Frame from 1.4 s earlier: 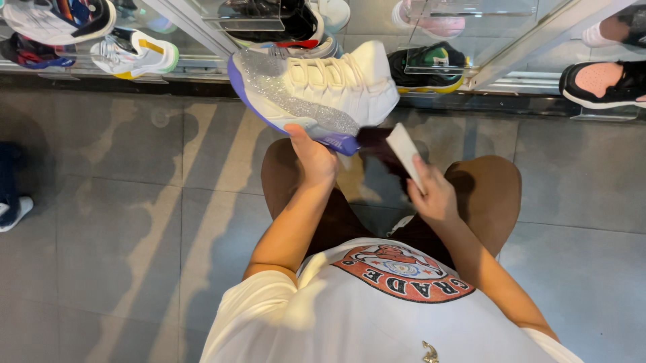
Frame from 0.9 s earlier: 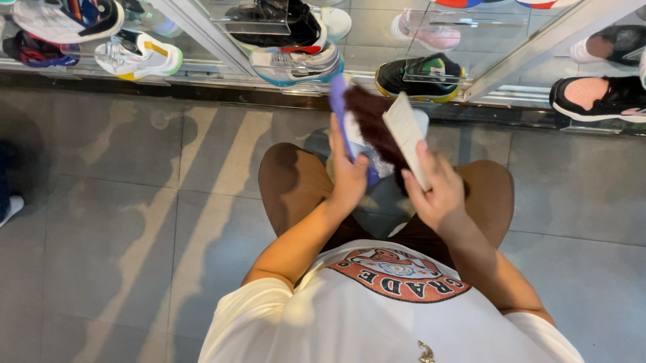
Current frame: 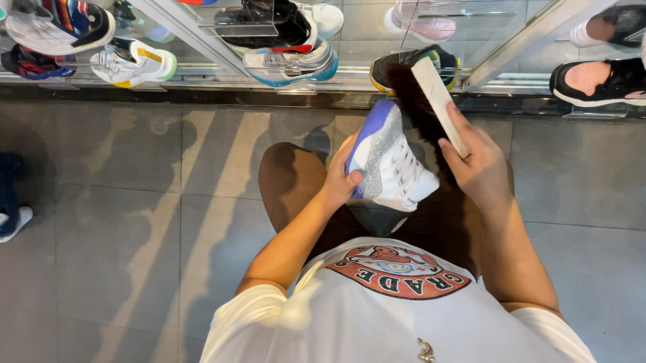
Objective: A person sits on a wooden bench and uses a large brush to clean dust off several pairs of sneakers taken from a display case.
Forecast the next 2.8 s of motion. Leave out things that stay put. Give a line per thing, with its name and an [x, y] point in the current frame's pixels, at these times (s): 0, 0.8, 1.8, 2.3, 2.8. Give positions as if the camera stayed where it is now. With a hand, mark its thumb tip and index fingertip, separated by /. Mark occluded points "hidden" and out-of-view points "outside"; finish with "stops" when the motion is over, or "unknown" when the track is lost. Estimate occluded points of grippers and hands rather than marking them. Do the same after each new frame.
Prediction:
white sneaker with silver glitter and purple sole: [390, 159] [374, 173] [325, 161] [318, 159] [353, 172]
large brush with dark bristles and white handle: [428, 105] [418, 131] [427, 121] [395, 198] [480, 166]
left hand: [366, 183]/[370, 128] [340, 167]/[368, 143] [361, 167]/[339, 177] [294, 118]/[336, 113] [326, 130]/[347, 138]
right hand: [446, 149]/[456, 112] [448, 174]/[453, 143] [449, 170]/[464, 139] [433, 218]/[422, 197] [479, 208]/[516, 177]

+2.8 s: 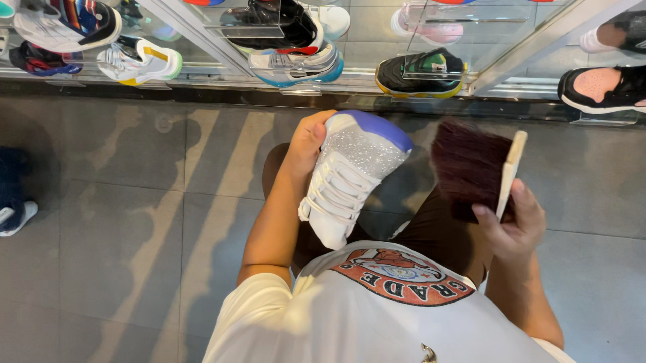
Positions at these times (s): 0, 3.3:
white sneaker with silver glitter and purple sole: [351, 173] [354, 155]
large brush with dark bristles and white handle: [480, 169] [451, 132]
left hand: [324, 131]/[346, 138] [344, 136]/[370, 128]
right hand: [478, 212]/[516, 181] [469, 177]/[476, 145]

